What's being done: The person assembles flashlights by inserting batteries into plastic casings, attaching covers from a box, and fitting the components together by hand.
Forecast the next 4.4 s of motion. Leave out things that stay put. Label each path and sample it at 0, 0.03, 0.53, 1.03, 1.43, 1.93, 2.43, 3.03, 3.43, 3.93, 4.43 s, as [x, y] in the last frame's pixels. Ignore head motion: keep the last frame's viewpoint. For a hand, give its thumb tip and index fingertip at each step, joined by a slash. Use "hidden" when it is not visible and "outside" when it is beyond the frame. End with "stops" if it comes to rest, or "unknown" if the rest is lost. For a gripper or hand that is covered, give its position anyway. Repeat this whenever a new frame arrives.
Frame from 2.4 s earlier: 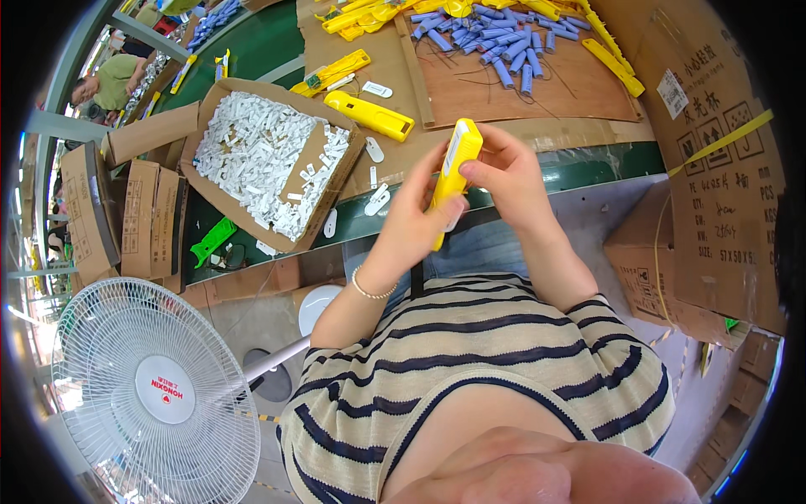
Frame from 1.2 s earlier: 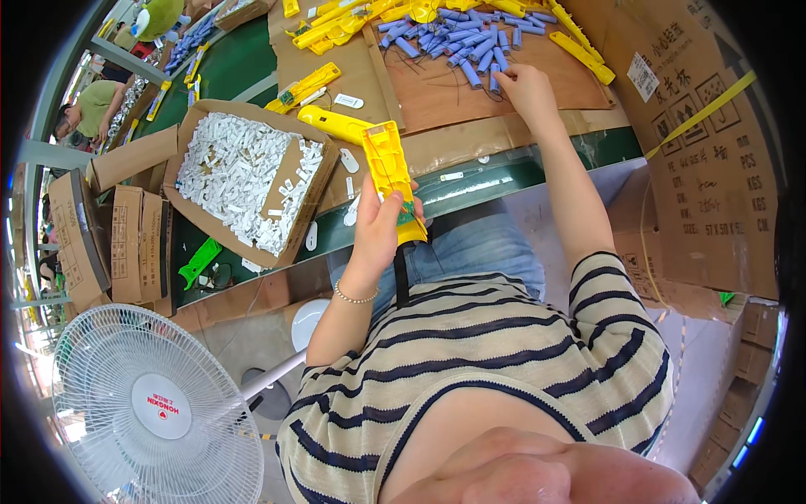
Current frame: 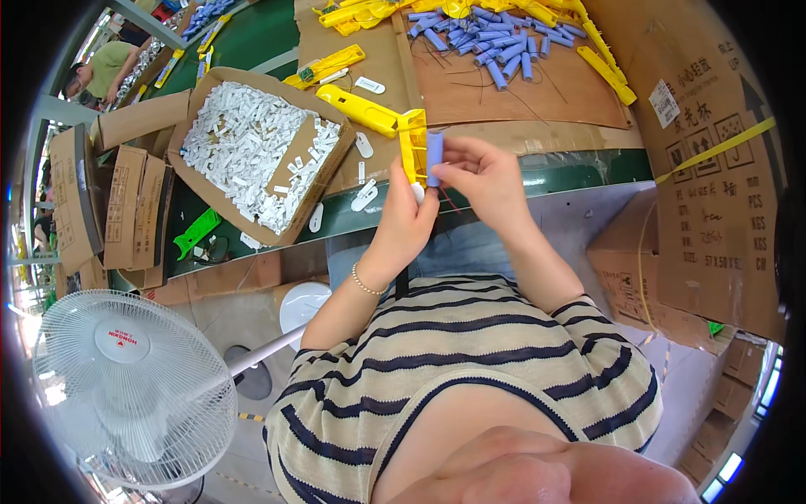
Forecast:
yellow flashlight casing: [414, 154] [413, 154] [417, 162] [446, 177] [437, 181] [441, 180] [445, 179] [435, 176] [433, 170] [428, 171] [416, 169]
blue battery with wires: [435, 159] [433, 159] [427, 167] [453, 165] [442, 167] [446, 167] [450, 167] [439, 164] [439, 159] [429, 168] [418, 174]
small white plastic cover: hidden hidden hidden hidden hidden [312, 125] [281, 157] [395, 206] stops
small white plastic cover: hidden hidden hidden hidden hidden hidden hidden hidden [311, 121] [352, 153] [411, 154]
left hand: [429, 191]/[419, 154] [431, 190]/[419, 153] [435, 201]/[428, 163] [313, 145]/[314, 131] [326, 148]/[324, 141] [303, 138]/[305, 131] [270, 165]/[273, 156] [333, 143]/[334, 130] [302, 122]/[308, 100] [337, 160]/[333, 137] [391, 164]/[388, 155]
right hand: [445, 167]/[444, 137] [438, 171]/[437, 142] [431, 167]/[432, 138] [462, 164]/[449, 148] [449, 169]/[439, 154] unknown

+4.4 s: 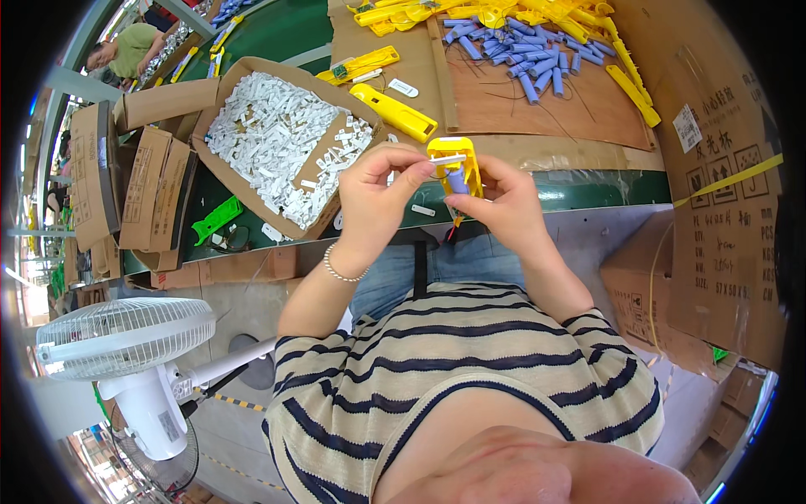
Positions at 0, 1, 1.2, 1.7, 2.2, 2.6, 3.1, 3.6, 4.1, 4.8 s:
yellow flashlight casing: [456, 176] [466, 145] outside [299, 28] [285, 32] stops
blue battery with wires: [457, 181] [461, 137] outside [298, 29] [284, 32] stops
yellow flashlight casing: [360, 66] [360, 66] [360, 66] [360, 66] [374, 62] [434, 29] [381, 106] [415, 164] [405, 171] [427, 179]
white oval part with wires: [403, 88] [403, 88] [403, 88] [403, 88] [403, 88] [546, 49] [471, 238] [546, 205] [548, 236] [520, 195]
left hand: [427, 169]/[424, 160] [425, 131]/[422, 135] [320, 10]/[325, 14] [294, 36]/[296, 38] [387, 68]/[376, 53] [461, 21]/outside [403, 88]/[390, 49] [369, 111]/[414, 95] [356, 119]/[403, 107] [392, 134]/[435, 122]
right hand: [450, 202]/[454, 163] [525, 172]/[513, 150] [578, 170]/[581, 161] [567, 189]/[568, 183] [563, 185]/[565, 180] [560, 141]/[592, 96] [444, 216]/[424, 181] [525, 237]/[504, 214] [514, 241]/[502, 219] [521, 236]/[512, 207]

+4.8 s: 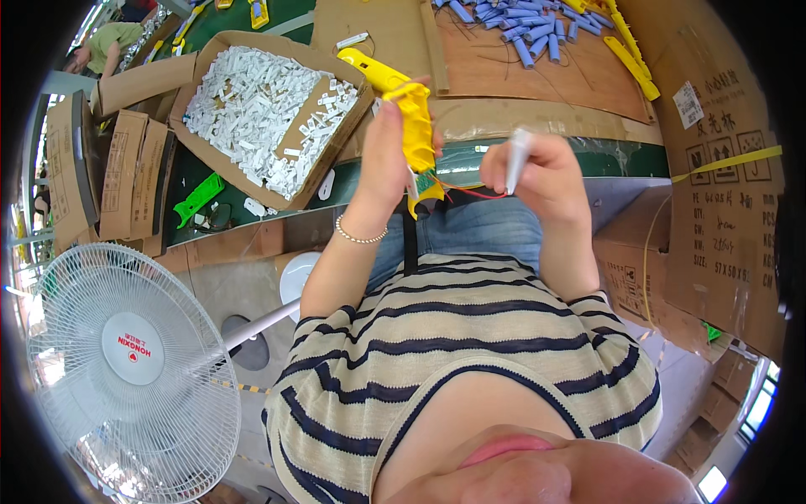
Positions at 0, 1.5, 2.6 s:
yellow flashlight casing: [417, 141] [481, 192] [488, 124]
white oval part with wires: [518, 159] [440, 150] hidden
left hand: [377, 95]/[423, 83] [442, 158]/[441, 127] [480, 172]/[464, 110]
right hand: [521, 202]/[511, 170] [476, 190]/[455, 137] [482, 138]/[492, 98]

